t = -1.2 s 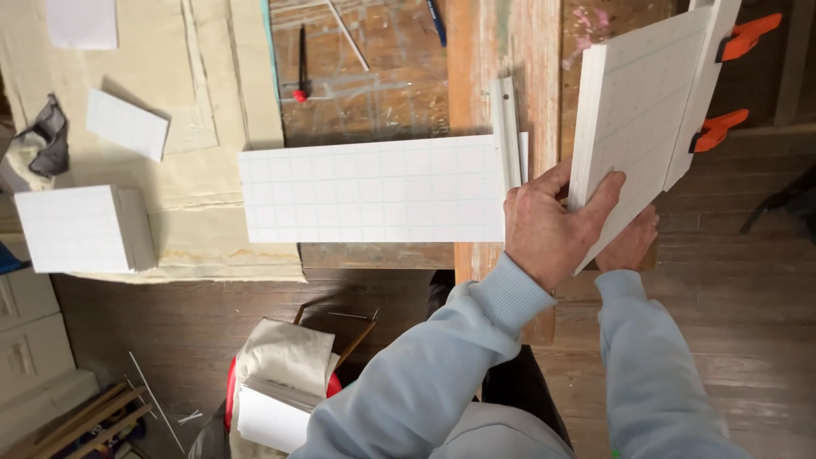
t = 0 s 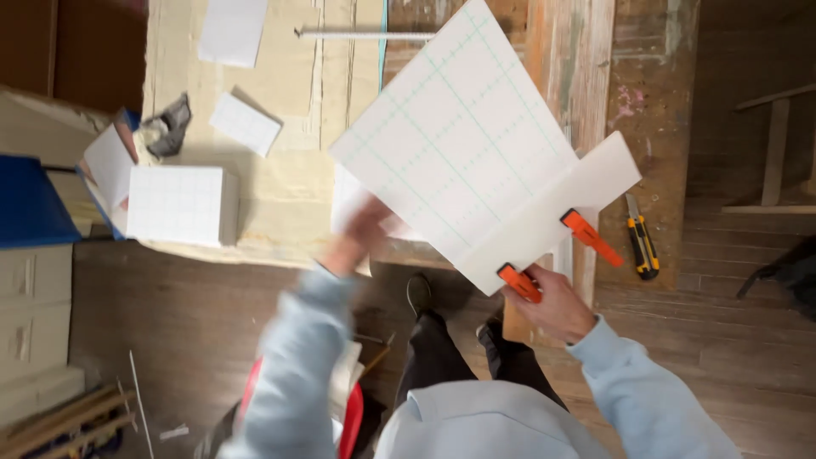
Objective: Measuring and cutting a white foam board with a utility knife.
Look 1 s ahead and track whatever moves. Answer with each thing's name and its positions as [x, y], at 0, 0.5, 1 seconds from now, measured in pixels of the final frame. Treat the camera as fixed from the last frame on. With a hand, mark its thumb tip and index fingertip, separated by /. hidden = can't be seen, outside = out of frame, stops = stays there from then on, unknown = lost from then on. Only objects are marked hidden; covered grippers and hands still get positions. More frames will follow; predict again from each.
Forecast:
clamped stack of white foam boards: [478, 153] [357, 185] [315, 143]
orange spring clamp: [519, 283] [394, 264] [433, 245]
left hand: [394, 231]/[403, 190] [367, 244]/[367, 233] [336, 208]/[334, 202]
right hand: [503, 291]/[512, 276] [386, 272]/[407, 268] [429, 242]/[444, 238]

